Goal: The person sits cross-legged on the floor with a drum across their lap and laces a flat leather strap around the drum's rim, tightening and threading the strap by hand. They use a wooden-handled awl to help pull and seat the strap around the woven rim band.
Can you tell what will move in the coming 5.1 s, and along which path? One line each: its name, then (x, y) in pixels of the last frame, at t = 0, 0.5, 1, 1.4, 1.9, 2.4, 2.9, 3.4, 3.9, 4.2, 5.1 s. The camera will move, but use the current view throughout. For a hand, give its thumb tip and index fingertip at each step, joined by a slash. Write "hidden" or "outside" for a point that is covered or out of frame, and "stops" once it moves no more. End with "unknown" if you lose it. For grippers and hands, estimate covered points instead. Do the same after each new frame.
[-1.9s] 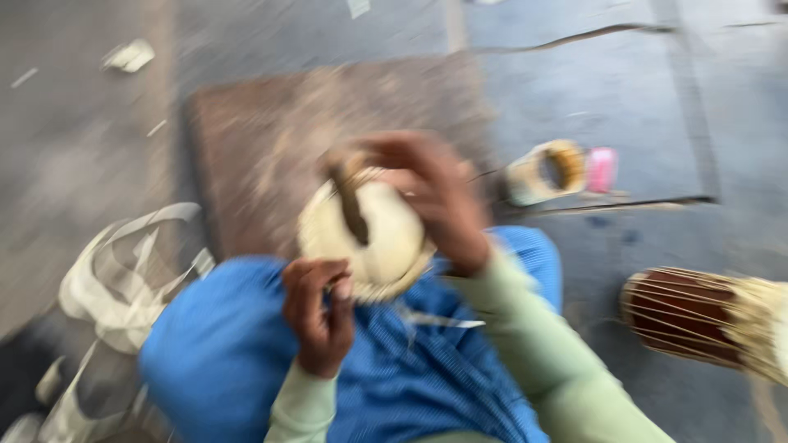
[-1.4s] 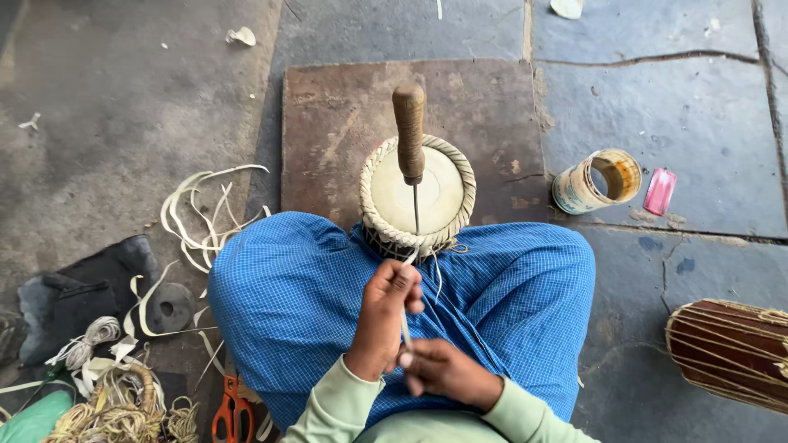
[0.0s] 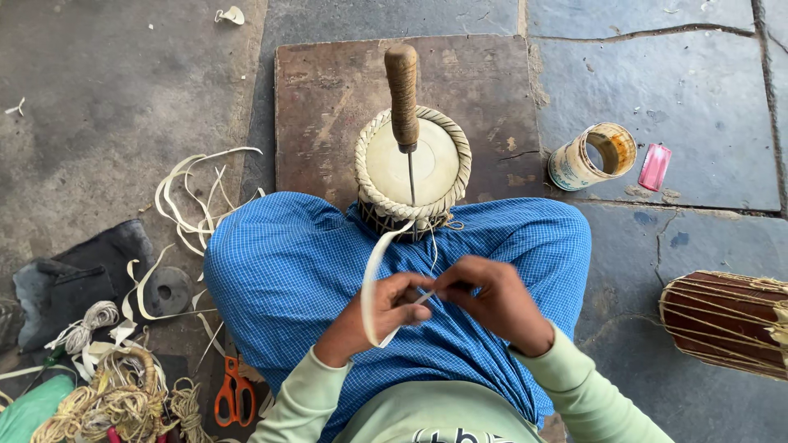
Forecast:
wooden-handled awl: (406, 132) (406, 132) (406, 132) (406, 132) (406, 129) (424, 234) (442, 333) (442, 333) (442, 333) (442, 333) (718, 141)
flat cream leather strap: (368, 308) (386, 308) (387, 301) (378, 290) (385, 279) (388, 275) (388, 275) (464, 93) (419, 57) (369, 106) (429, 124)
left hand: (428, 304)/(434, 293) (401, 244)/(403, 242) (414, 238)/(414, 231) (417, 240)/(418, 230) (419, 238)/(413, 210) (417, 237)/(426, 223) (413, 218)/(402, 195) (403, 220)/(403, 202) (416, 220)/(406, 200) (417, 223)/(406, 202) (426, 189)/(413, 189)
right hand: (440, 296)/(438, 288) (449, 276)/(452, 262) (436, 276)/(434, 260) (425, 241)/(429, 231) (411, 145)/(452, 87) unknown

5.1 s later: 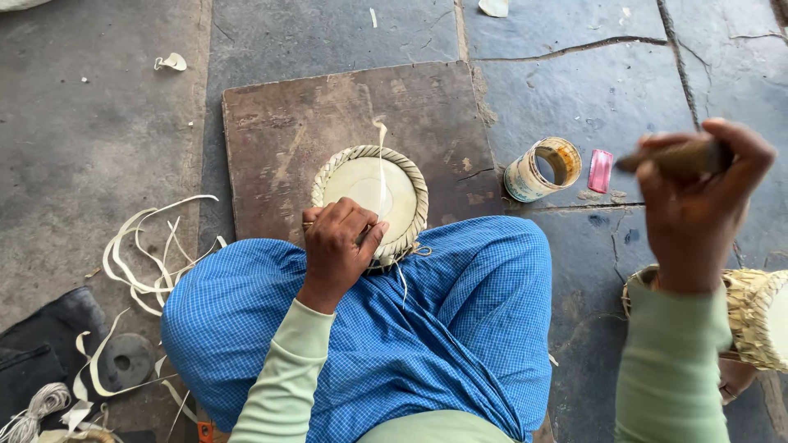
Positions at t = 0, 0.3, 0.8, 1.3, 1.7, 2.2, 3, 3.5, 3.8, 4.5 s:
small drum with woven rim: (371, 207) (371, 208) (381, 205) (380, 205) (376, 232) (381, 241) (377, 209) stops
wooden-handled awl: (646, 161) (587, 153) (591, 157) (395, 111) (313, 132) (343, 177) (372, 161) (370, 174) stops
flat cream leather strap: (382, 166) (368, 139) (391, 111) (371, 142) stops
flat cream leather strap: hidden hidden hidden hidden hidden hidden hidden (106, 242) (111, 234) (105, 306)
left hand: (388, 224)/(375, 226) (387, 223)/(376, 225) (380, 206)/(372, 208) (381, 210)/(375, 213) (376, 213)/(373, 209) (368, 216)/(361, 194) (355, 189)/(346, 174) (127, 253)/(129, 255) (148, 240)/(136, 240) (168, 332)/(163, 329)
right hand: (634, 171)/(686, 143) (589, 138)/(618, 120) (643, 106)/(631, 104) (496, 63)/(461, 62) (309, 69)/(304, 105) (265, 124)/(269, 132) (371, 94)/(358, 74) (504, 258)/(497, 254) (528, 277)/(522, 269) (341, 347)/(330, 330)

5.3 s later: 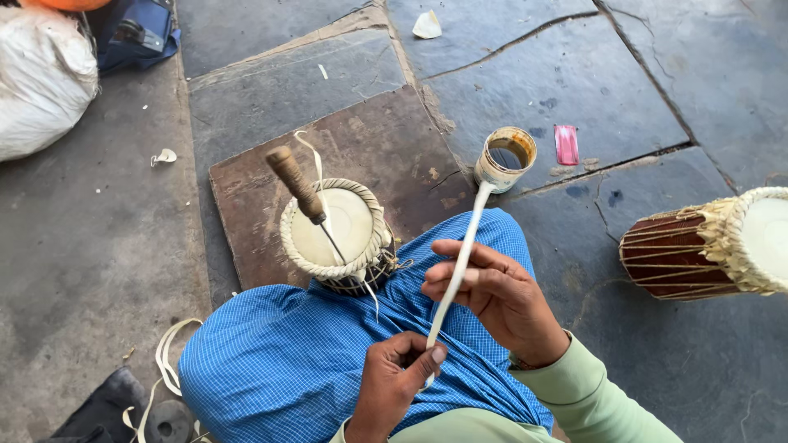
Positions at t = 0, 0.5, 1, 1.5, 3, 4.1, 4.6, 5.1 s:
flat cream leather strap: (461, 265) (506, 236) (547, 165) (524, 159) (452, 317) (398, 357) (399, 372) (394, 377)
left hand: (443, 350)/(443, 359) (455, 356)/(456, 355) (422, 367)/(421, 365) (424, 357)/(422, 358) (319, 402)/(307, 395) (367, 296)/(364, 299) (388, 321)/(387, 317) (380, 287)/(371, 293)
right hand: (471, 271)/(440, 244) (533, 184)/(520, 172) (543, 159)/(534, 158) (522, 155)/(522, 153) (498, 190)/(483, 199) (385, 290)/(375, 288) (395, 305)/(384, 307) (384, 301)/(384, 309)

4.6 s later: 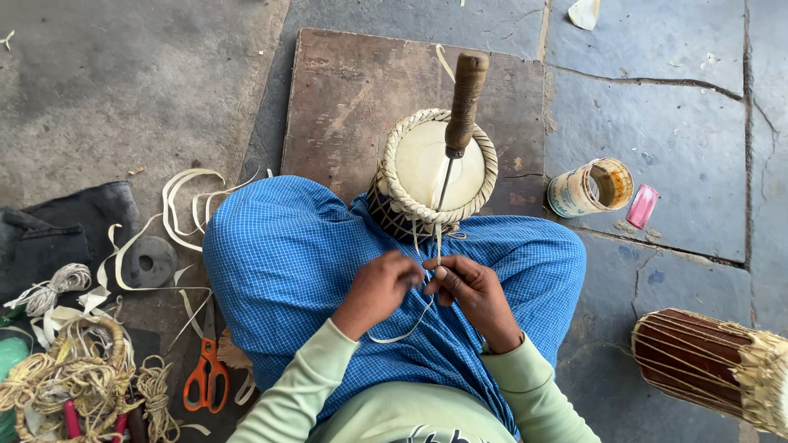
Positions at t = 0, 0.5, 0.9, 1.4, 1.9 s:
flat cream leather strap: (409, 330) (406, 333) (391, 331) (388, 334) (403, 334)
left hand: (418, 279)/(418, 274) (438, 247)/(424, 247) (416, 213)/(424, 204) (418, 222)/(409, 211) (427, 245)/(415, 243)
right hand: (440, 270)/(425, 265) (428, 260)/(420, 267) (425, 261)/(428, 260) (430, 270)/(430, 269) (433, 256)/(435, 248)

